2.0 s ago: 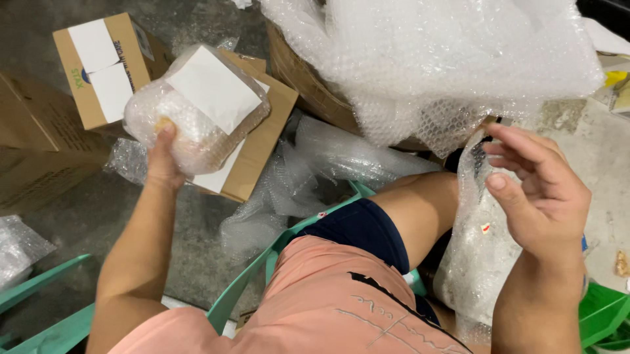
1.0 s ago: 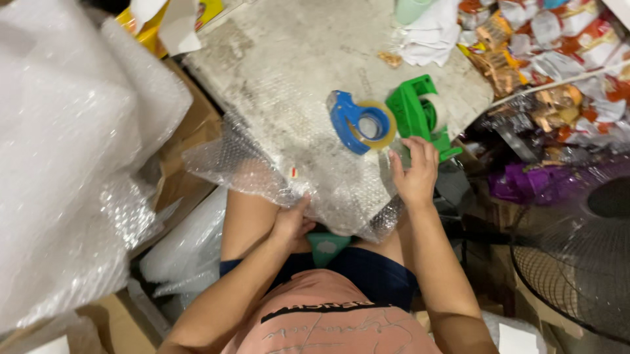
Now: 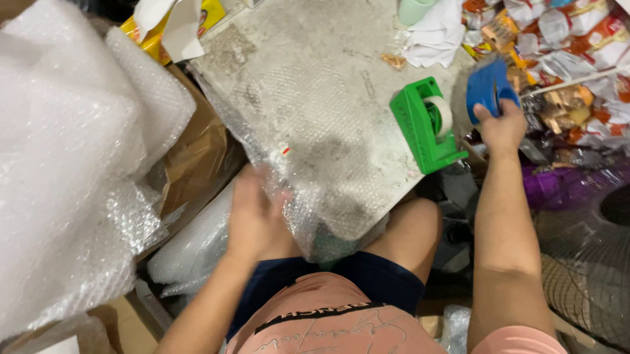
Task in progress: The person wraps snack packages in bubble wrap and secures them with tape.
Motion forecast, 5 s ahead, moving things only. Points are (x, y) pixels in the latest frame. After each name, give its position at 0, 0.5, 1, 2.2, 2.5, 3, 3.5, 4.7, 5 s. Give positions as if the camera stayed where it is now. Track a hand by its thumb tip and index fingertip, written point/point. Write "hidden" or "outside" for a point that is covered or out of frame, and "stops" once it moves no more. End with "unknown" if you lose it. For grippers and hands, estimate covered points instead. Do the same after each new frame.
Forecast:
blue tape dispenser: (491, 90) (466, 117) stops
single clear bubble wrap sheet: (305, 167) (305, 167) (286, 177) (269, 190) (269, 190) (269, 190) (269, 190) hidden hidden
stack of bubble wrap sheets: (64, 148) (64, 148) (64, 148) outside outside outside outside (300, 169) (301, 172)
loose crumpled bubble wrap: (69, 192) (69, 192) (69, 192) outside outside outside outside (45, 171) (58, 186)
left hand: (291, 195)/(265, 167) (299, 205)/(293, 197) (225, 251)/(218, 254) outside (9, 227)/outside (72, 232)/(22, 201) (178, 179)/(158, 162) outside outside
right hand: (482, 106)/(495, 103) (353, 149)/(354, 127) (309, 169)/(322, 141) (311, 179)/(324, 150) (306, 175)/(319, 146) (126, 102)/(135, 119) (156, 89)/(123, 101) (385, 240)/(377, 210) (385, 236)/(390, 208)

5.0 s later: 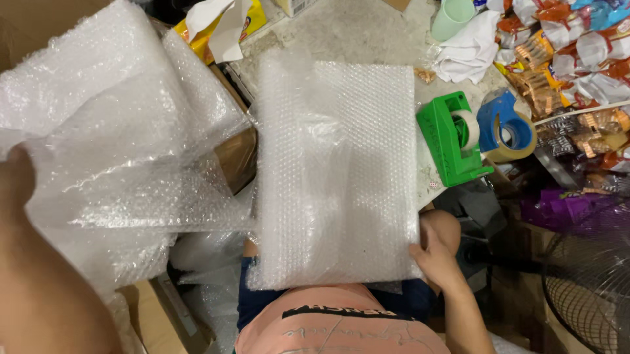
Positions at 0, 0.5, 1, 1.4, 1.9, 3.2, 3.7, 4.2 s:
loose crumpled bubble wrap: (108, 172) (80, 176) (70, 145) (97, 172) (117, 151) stops
yellow snack pack: (219, 27) (219, 27) (219, 27) (219, 27) (219, 27) (399, 111) (351, 155) (351, 155)
white shipping label: (228, 37) (228, 37) (228, 37) (228, 37) (228, 37) (414, 151) (399, 238) (396, 231)
white paper slip: (206, 16) (206, 16) (206, 16) (206, 16) (206, 16) (382, 110) (363, 183) (342, 167)
left hand: (43, 154)/(20, 163) (319, 182)/(262, 137) (29, 141)/(17, 114) (130, 162)/(118, 126) (174, 32)/outside (350, 143)/(352, 80) (335, 201)/(360, 138) (345, 189)/(374, 162)
right hand: (415, 243)/(422, 215) (321, 202)/(322, 187) (349, 191)/(361, 170) (355, 194)/(365, 173) (351, 149)/(361, 130) (448, 143)/(414, 123) (411, 233)/(405, 212) (417, 235)/(412, 237)

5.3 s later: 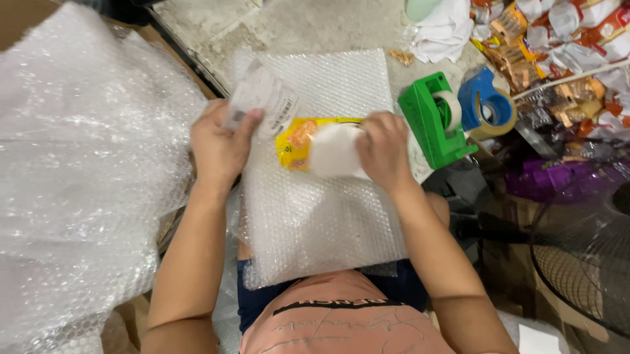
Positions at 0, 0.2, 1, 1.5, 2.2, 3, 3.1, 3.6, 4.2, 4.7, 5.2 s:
yellow snack pack: (325, 145) (325, 145) (325, 145) (334, 139) (331, 141) (311, 161) (312, 160) (313, 159) (312, 159) (323, 160) (316, 168)
white shipping label: (262, 100) (145, 55) (414, 211) (456, 197) (445, 171) stops
white paper slip: (337, 150) (322, 141) (337, 138) (347, 141) (346, 135) (313, 160) (314, 160) (316, 159) (314, 160) (326, 155) (320, 161)
rectangular bubble wrap sheet: hidden hidden hidden hidden hidden (312, 154) (312, 154) (309, 156) (310, 157) (323, 146) (317, 149)
left hand: (253, 110)/(245, 101) (176, 97)/(162, 84) (390, 224)/(410, 219) (332, 175)/(340, 114) (323, 168)/(330, 118) (306, 260)/(322, 236) (304, 267)/(316, 245) (304, 255)/(305, 257) (326, 217)/(313, 203) (321, 138)/(302, 139) (317, 142)/(298, 149)
right hand: (367, 144)/(365, 135) (337, 127)/(343, 108) (414, 179)/(415, 173) (452, 168)/(457, 169) (480, 160)/(538, 155) (333, 191)/(311, 150) (334, 189)/(310, 149) (332, 192)/(313, 150) (324, 173)/(312, 151) (393, 140)/(374, 113) (347, 183)/(352, 131)

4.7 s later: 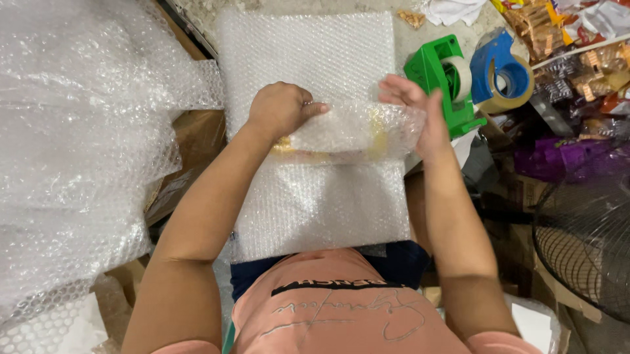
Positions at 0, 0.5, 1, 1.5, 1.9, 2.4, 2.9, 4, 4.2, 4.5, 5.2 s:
yellow snack pack: (330, 133) (321, 141) (336, 115) (320, 66) (310, 42) (325, 36) (378, 93) (384, 102) stops
rectangular bubble wrap sheet: (330, 118) (323, 121) (331, 107) (323, 64) (307, 45) (316, 39) (376, 91) (387, 95) stops
left hand: (328, 109)/(308, 110) (324, 112)/(303, 120) (260, 95)/(266, 82) (280, 68)/(265, 66) (280, 86)/(248, 61) (313, 51)/(331, 53) (356, 134)/(359, 87) (358, 151)/(379, 110) stops
right hand: (406, 113)/(387, 82) (354, 158)/(362, 101) (356, 115)/(342, 91) (317, 49)/(320, 31) (301, 4)/(316, 18) outside/(326, 8) (362, 124)/(367, 102) (494, 112)/(500, 114) (487, 128)/(491, 131) (492, 129)/(489, 134) (498, 126)/(493, 124)

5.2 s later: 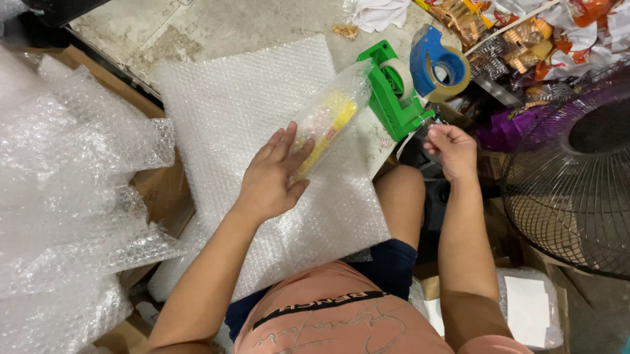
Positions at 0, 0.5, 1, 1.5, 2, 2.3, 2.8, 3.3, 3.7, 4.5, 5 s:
blue tape dispenser: (439, 66) (439, 66) (439, 66) (439, 66) (439, 66) (439, 66) (439, 66) (439, 66) (442, 63) (343, 98) (330, 163)
yellow snack pack: (323, 130) (321, 132) (328, 129) (333, 136) (323, 168) (334, 180) (314, 173) (290, 143) (303, 161) (275, 150) (255, 133)
rectangular bubble wrap sheet: (325, 124) (323, 126) (330, 124) (335, 131) (324, 163) (331, 173) (314, 171) (290, 143) (303, 161) (273, 150) (255, 130)
left hand: (304, 186)/(312, 142) (303, 188)/(312, 144) (308, 188)/(322, 156) (296, 197)/(280, 130) (328, 224)/(254, 148) (325, 228)/(297, 182) (316, 207)/(289, 178) (308, 169)/(291, 130) (306, 163)/(299, 123) (317, 157)/(210, 92) (255, 123)/(244, 95)
right hand: (436, 130)/(432, 128) (433, 125)/(437, 129) (325, 141)/(340, 150) (359, 152)/(355, 135) (333, 211)/(349, 152) (327, 209)/(344, 170) (319, 191)/(338, 179) (436, 53)/(453, 41) (458, 54)/(463, 31) (334, 83)/(329, 26) (339, 204)/(324, 150)

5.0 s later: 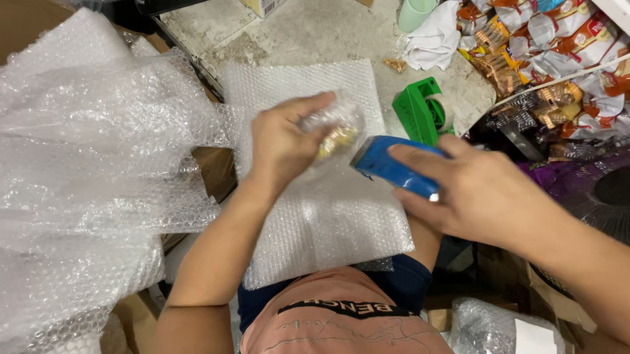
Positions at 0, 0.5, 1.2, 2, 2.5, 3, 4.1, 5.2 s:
blue tape dispenser: (399, 165) (384, 172) (407, 186) (407, 185) (390, 112) (365, 127) stops
yellow snack pack: (332, 133) (341, 134) (344, 130) (350, 140) (319, 134) (313, 131) (369, 168) (341, 176)
rectangular bubble wrap sheet: (332, 130) (341, 131) (344, 128) (350, 138) (318, 131) (313, 129) (373, 166) (341, 174)
left hand: (334, 124)/(331, 99) (341, 133)/(341, 104) (345, 135)/(343, 104) (345, 151)/(282, 72) (310, 146)/(305, 100) (303, 144)/(298, 103) (363, 219)/(317, 144) (352, 190)/(343, 136)
right hand: (404, 201)/(396, 154) (402, 199)/(374, 165) (431, 216)/(407, 178) (419, 229)/(403, 188) (384, 150)/(368, 129) (318, 151)/(353, 97) (428, 169)/(402, 130) (361, 156)/(378, 144)

